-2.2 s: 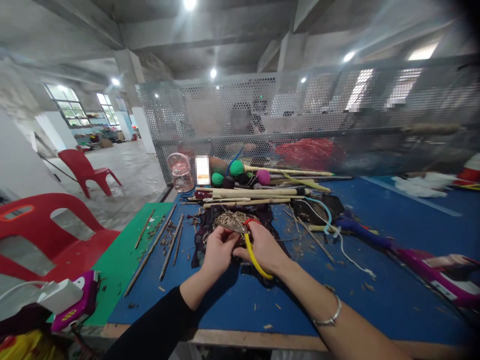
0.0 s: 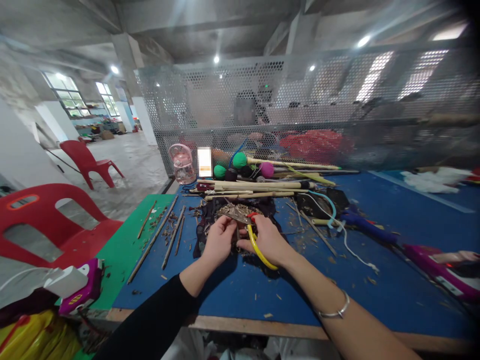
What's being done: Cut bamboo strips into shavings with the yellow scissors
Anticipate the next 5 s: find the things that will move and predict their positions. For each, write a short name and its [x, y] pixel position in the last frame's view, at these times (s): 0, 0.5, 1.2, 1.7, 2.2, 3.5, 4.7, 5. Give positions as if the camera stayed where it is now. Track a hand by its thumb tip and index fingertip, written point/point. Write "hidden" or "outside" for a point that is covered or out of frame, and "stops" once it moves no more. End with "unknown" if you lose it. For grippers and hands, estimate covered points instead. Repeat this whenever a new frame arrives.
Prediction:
yellow-handled scissors: [252, 228] [249, 230] [249, 230] [251, 231] [250, 229] [260, 232] [260, 225] [270, 218]
left hand: [239, 220]/[241, 220] [238, 223]/[243, 222] [237, 224]/[242, 226] [240, 227]/[246, 228] [237, 224]/[239, 234] [237, 224]/[244, 230] [235, 215]/[235, 221] [238, 220]/[239, 218]

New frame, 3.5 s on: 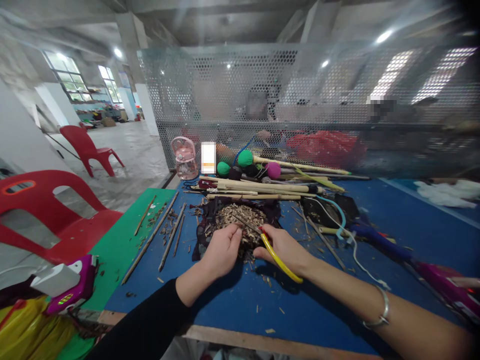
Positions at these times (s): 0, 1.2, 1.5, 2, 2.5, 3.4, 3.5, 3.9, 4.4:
yellow-handled scissors: [265, 238] [265, 231] [276, 225] [257, 236] [257, 239] [255, 238] [257, 238] [261, 236] [259, 233]
short bamboo strip: hidden [235, 222] [236, 226] hidden hidden hidden hidden [242, 247] [239, 229]
left hand: [241, 230]/[248, 235] [239, 220]/[238, 225] [243, 225]/[242, 222] [249, 230]/[249, 228] [248, 234]/[251, 230] [250, 236]/[246, 238] [251, 236]/[246, 238] [249, 231]/[248, 232] [248, 228]/[244, 222]
right hand: [251, 251]/[265, 244] [255, 235]/[264, 234] [261, 230]/[264, 227] [246, 253]/[255, 226] [246, 246]/[258, 236] [244, 247]/[256, 238] [245, 246]/[257, 239] [250, 241]/[259, 243] [250, 241]/[256, 229]

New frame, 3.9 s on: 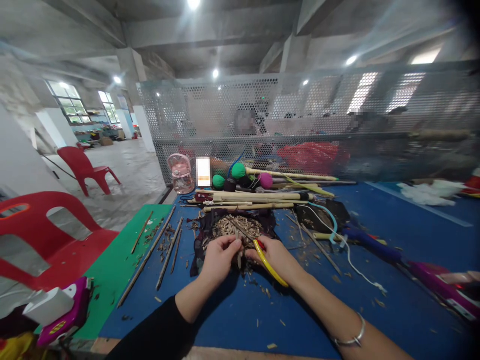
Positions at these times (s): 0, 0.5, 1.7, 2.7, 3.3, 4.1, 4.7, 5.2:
yellow-handled scissors: [257, 246] [255, 244] [252, 249] [253, 250] [252, 248] [266, 241] [259, 245] [253, 249]
short bamboo strip: [239, 258] [235, 241] hidden hidden hidden [234, 242] stops
left hand: [244, 241]/[244, 243] [243, 239]/[240, 233] [242, 245]/[246, 246] [245, 249]/[245, 253] [248, 252]/[252, 255] [241, 238]/[241, 238] [246, 242]/[240, 239] [247, 247]/[245, 240]
right hand: [247, 252]/[256, 253] [247, 252]/[252, 240] [242, 259]/[254, 248] [242, 260]/[254, 251] [241, 263]/[253, 250] [254, 244]/[263, 251] [249, 253]/[256, 245] [243, 260]/[251, 244]

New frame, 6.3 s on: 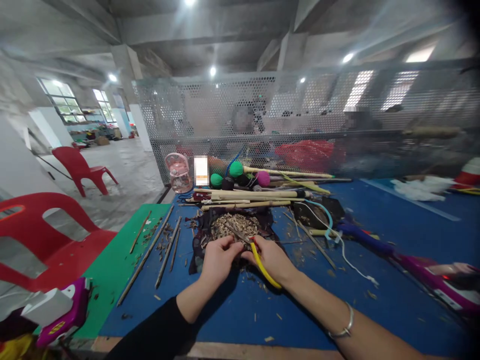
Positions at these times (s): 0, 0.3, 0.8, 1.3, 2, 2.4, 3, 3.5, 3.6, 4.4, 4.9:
yellow-handled scissors: [253, 247] [251, 247] [256, 240] [251, 246] [253, 246] [251, 247] [259, 238] [251, 243] [250, 245] [254, 245] [254, 241]
short bamboo strip: [243, 246] [241, 243] [237, 239] [241, 247] [241, 246] [239, 244] [238, 242] [237, 241] [237, 243] [241, 244] [232, 241]
left hand: [242, 244]/[240, 252] [242, 244]/[240, 252] [240, 236]/[241, 236] [243, 241]/[246, 249] [241, 241]/[241, 252] [243, 245]/[239, 258] [239, 237]/[238, 240] [240, 236]/[242, 238] [239, 237]/[243, 243] [239, 241]/[243, 251] [237, 234]/[236, 240]
right hand: [242, 253]/[252, 250] [239, 255]/[251, 246] [245, 248]/[255, 246] [240, 259]/[250, 243] [243, 251]/[253, 249] [240, 255]/[251, 247] [247, 241]/[258, 246] [242, 260]/[250, 239] [241, 261]/[250, 240] [243, 251]/[255, 248] [244, 249]/[251, 237]

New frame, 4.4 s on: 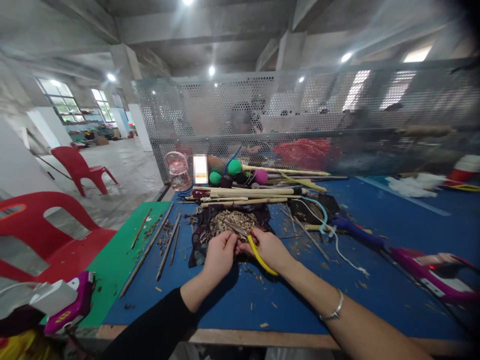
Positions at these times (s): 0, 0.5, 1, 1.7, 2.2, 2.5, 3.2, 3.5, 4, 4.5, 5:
left hand: [236, 235]/[240, 245] [234, 230]/[233, 235] [236, 229]/[234, 232] [235, 234]/[239, 240] [234, 234]/[238, 244] [235, 236]/[240, 243] [237, 237]/[238, 249] [240, 237]/[239, 251] [239, 236]/[239, 247] [238, 231]/[236, 229] [239, 235]/[240, 237]
right hand: [240, 246]/[252, 243] [241, 244]/[248, 233] [239, 249]/[246, 235] [237, 253]/[246, 236] [239, 248]/[248, 244] [238, 250]/[249, 240] [241, 249]/[253, 248] [246, 253]/[253, 243] [242, 247]/[252, 248] [241, 249]/[248, 235] [239, 256]/[247, 234]

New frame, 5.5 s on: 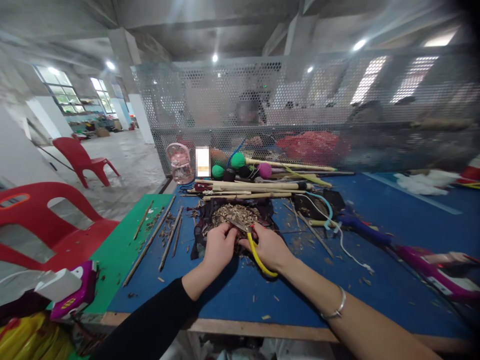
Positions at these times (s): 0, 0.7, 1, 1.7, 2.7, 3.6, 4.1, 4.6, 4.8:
short bamboo strip: [238, 232] [239, 233] [238, 230] [240, 230] [228, 220] [238, 231] stops
left hand: [236, 229]/[241, 233] [236, 229]/[241, 235] [238, 229]/[240, 237] [243, 228]/[246, 232] [231, 219]/[233, 223] [241, 228]/[242, 230] stops

